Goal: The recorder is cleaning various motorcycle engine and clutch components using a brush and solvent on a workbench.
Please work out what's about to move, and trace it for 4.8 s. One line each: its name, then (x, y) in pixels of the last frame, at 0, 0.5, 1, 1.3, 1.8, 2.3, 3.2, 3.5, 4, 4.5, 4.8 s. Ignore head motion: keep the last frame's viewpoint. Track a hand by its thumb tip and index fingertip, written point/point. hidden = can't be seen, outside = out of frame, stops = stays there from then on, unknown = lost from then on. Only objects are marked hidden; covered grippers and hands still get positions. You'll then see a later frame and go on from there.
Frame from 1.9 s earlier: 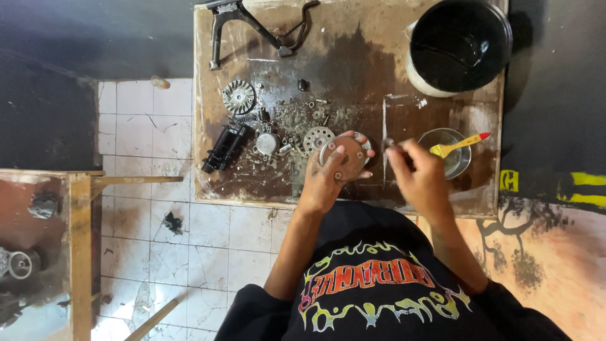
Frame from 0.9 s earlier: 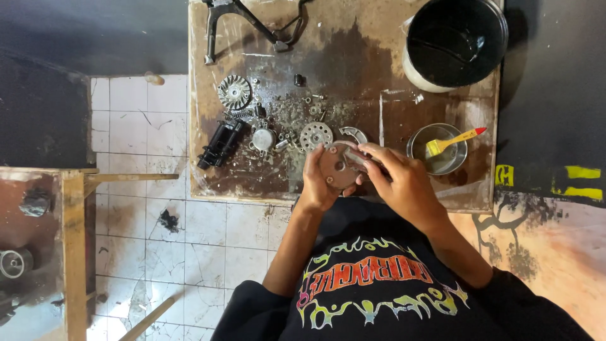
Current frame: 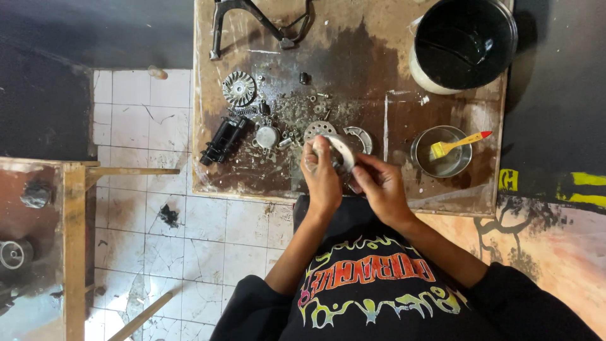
round metal clutch hub with center hole: (337, 154) (339, 153) (341, 153) (330, 145) (329, 153) (328, 162) (352, 172) (352, 160) (336, 143) (335, 135) (332, 134)
small brown piece of sandpaper: hidden hidden hidden hidden hidden hidden (394, 153) (390, 143) (384, 130) (367, 123) (365, 127)
left hand: (320, 139)/(330, 146) (330, 142)/(331, 145) (334, 143)/(330, 144) (316, 138)/(343, 136) (319, 138)/(367, 123) (308, 140)/(352, 121) (361, 168)/(361, 153) (361, 157)/(358, 147) (348, 142)/(339, 133) (340, 121)/(341, 116) (339, 115)/(334, 119)
right hand: (357, 172)/(352, 157) (364, 168)/(355, 154) (360, 160)/(354, 154) (335, 181)/(329, 162) (328, 174)/(321, 148) (331, 181)/(332, 148) (396, 162)/(391, 151) (398, 143)/(391, 136) (377, 141)/(388, 124) (371, 130)/(371, 124) (368, 131)/(375, 128)

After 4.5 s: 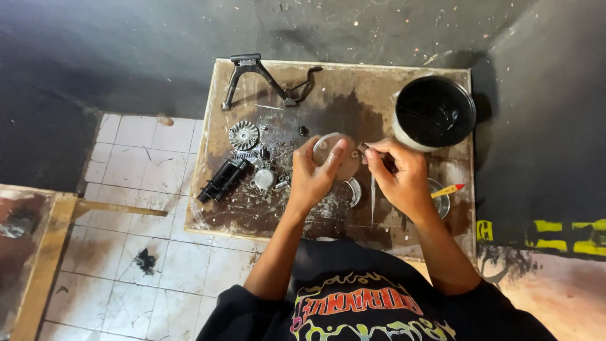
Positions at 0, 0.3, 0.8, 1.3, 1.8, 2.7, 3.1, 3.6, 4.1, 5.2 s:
round metal clutch hub with center hole: (337, 157) (337, 152) (335, 151) (333, 152) (331, 155) (339, 161) (339, 163) (339, 164) (338, 167) (338, 170)
small brown piece of sandpaper: (365, 148) (364, 146) (359, 145) (360, 151) (375, 140) (363, 159) (362, 158) (362, 163) (362, 169) (359, 170)
left hand: (343, 145)/(342, 144) (345, 135)/(339, 141) (337, 131)/(335, 143) (333, 128)/(328, 146) (332, 132)/(328, 147) (346, 146)/(341, 147) (350, 151)/(343, 153) (351, 150)/(335, 161) (347, 152)/(345, 155) (348, 154)/(341, 162)
right hand: (367, 153)/(368, 149) (367, 150)/(372, 147) (362, 150)/(366, 149) (360, 152)/(364, 151) (377, 145)/(377, 140) (363, 166)/(367, 157) (363, 167)/(366, 159) (364, 169)/(368, 166) stops

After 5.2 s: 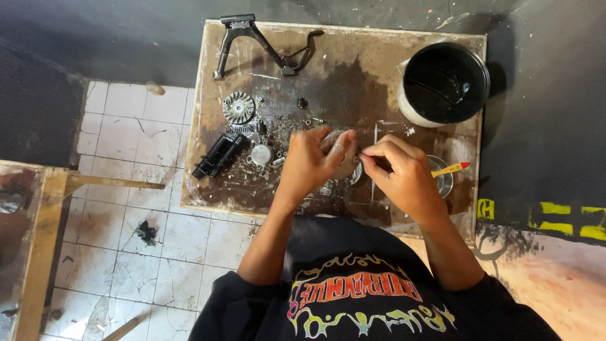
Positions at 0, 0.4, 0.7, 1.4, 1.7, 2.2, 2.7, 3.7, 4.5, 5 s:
round metal clutch hub with center hole: (339, 153) (334, 151) (325, 159) (329, 176) (323, 179) (302, 163) (284, 153) hidden (310, 172) (306, 176)
small brown piece of sandpaper: (362, 154) hidden hidden hidden hidden (321, 157) (313, 166) hidden (343, 149) (329, 154)
left hand: (350, 136)/(342, 144) (341, 132)/(333, 142) (327, 136)/(326, 151) (315, 157)/(324, 170) (306, 162)/(315, 174) (282, 157)/(301, 149) (266, 141)/(288, 130) (295, 157)/(319, 155) (322, 188)/(318, 166) (312, 169)/(315, 169)
right hand: (364, 157)/(368, 152) (361, 155)/(365, 151) (387, 154)/(388, 150) (353, 164)/(348, 182) (344, 156)/(344, 180) (299, 162)/(304, 152) (297, 161)/(306, 164) (293, 150)/(293, 132) (333, 151)/(343, 149) (324, 164)/(333, 147)

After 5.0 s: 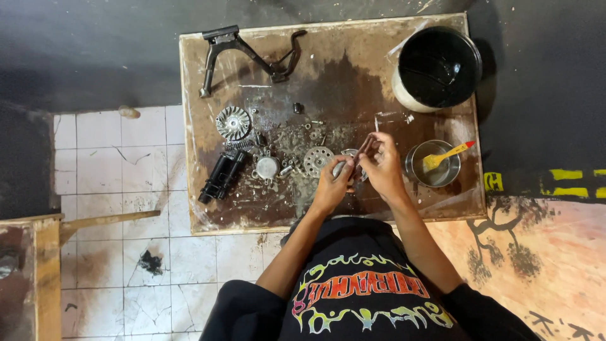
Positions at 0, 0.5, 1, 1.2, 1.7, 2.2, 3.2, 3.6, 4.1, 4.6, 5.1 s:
round metal clutch hub with center hole: (343, 171) (321, 167) (295, 149) (295, 148) stops
small brown piece of sandpaper: (366, 145) (384, 160) (395, 172) (390, 173) (364, 170) (352, 169) hidden hidden hidden hidden hidden
finned metal pulley disc: (233, 123) (233, 123) (233, 123) (233, 123) (233, 123) (233, 123) (236, 118) (236, 123) (274, 109) (344, 129) (354, 141)
yellow paintbrush with red tip: (448, 154) (448, 154) (448, 154) (448, 154) (448, 154) (448, 154) (448, 154) (444, 147) (436, 152) (447, 158) (400, 147)
left hand: (352, 164)/(354, 163) (329, 158)/(334, 154) (297, 148)/(289, 150) (299, 151)/(285, 149) (359, 164)/(361, 164) (351, 169)/(353, 166) (256, 119)/(230, 116) (232, 126)/(214, 116) (261, 118)/(261, 110) (329, 140)/(330, 134) (331, 139)/(344, 134)
right hand: (363, 157)/(370, 138) (377, 161)/(383, 153) (396, 173)/(392, 174) (392, 172)/(387, 178) (363, 173)/(369, 169) (365, 189)/(356, 175) (384, 192)/(388, 193) (452, 142)/(460, 144) (434, 150)/(446, 151) (436, 157)/(444, 161) (396, 146)/(392, 143)

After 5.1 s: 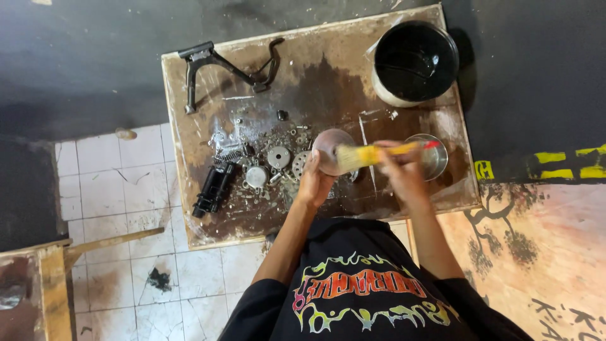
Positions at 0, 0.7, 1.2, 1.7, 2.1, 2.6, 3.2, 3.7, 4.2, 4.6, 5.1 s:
finned metal pulley disc: (334, 152) (320, 161) (312, 151) (313, 152) (304, 156) (303, 153) (309, 165) (312, 174) (301, 176) (302, 176) (299, 181)
yellow paintbrush with red tip: (383, 152) (351, 133) (340, 155) (316, 167) (325, 139) (344, 140) (351, 164) (333, 162) (332, 157) (334, 163) (340, 156)
left hand: (314, 149)/(328, 142) (303, 155)/(321, 148) (302, 154)/(314, 146) (294, 156)/(319, 148) (282, 156)/(308, 141) (291, 152)/(298, 141) (292, 147)/(310, 144) (290, 154)/(320, 140) (285, 156)/(315, 145) (283, 155)/(315, 143) (281, 158)/(310, 145)
right hand: (381, 151)/(377, 147) (345, 137)/(350, 140) (332, 155)/(328, 145) (316, 162)/(310, 153) (321, 145)/(316, 134) (336, 141)/(333, 132) (333, 163)/(334, 156) (321, 170)/(319, 162) (316, 171)/(313, 166) (320, 173)/(317, 164) (319, 161)/(322, 152)

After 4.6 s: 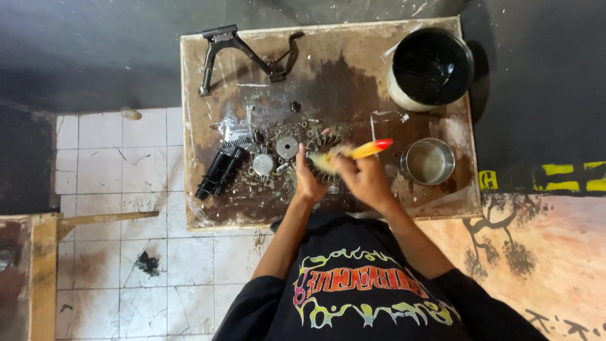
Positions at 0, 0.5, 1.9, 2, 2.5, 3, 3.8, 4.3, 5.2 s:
finned metal pulley disc: (325, 158) (323, 160) (326, 151) (328, 148) (331, 146) (312, 142) (324, 167) (332, 161) (352, 158)
yellow paintbrush with red tip: (352, 153) (359, 147) (364, 148) (364, 152) (340, 161) (380, 147) (359, 139) (453, 153) (457, 152)
left hand: (300, 143)/(331, 136) (298, 145)/(327, 137) (315, 152)/(331, 147) (325, 152)/(325, 150) (309, 145)/(327, 161) (297, 142)/(307, 142) (334, 157)/(343, 157) (319, 143)/(342, 135) (346, 154)/(359, 140)
right hand: (337, 162)/(335, 154) (338, 150)/(341, 141) (350, 150)/(354, 140) (349, 150)/(354, 143) (330, 171)/(326, 156) (354, 152)/(349, 145) (341, 148)/(338, 159) (435, 148)/(438, 154) (397, 150)/(399, 144)

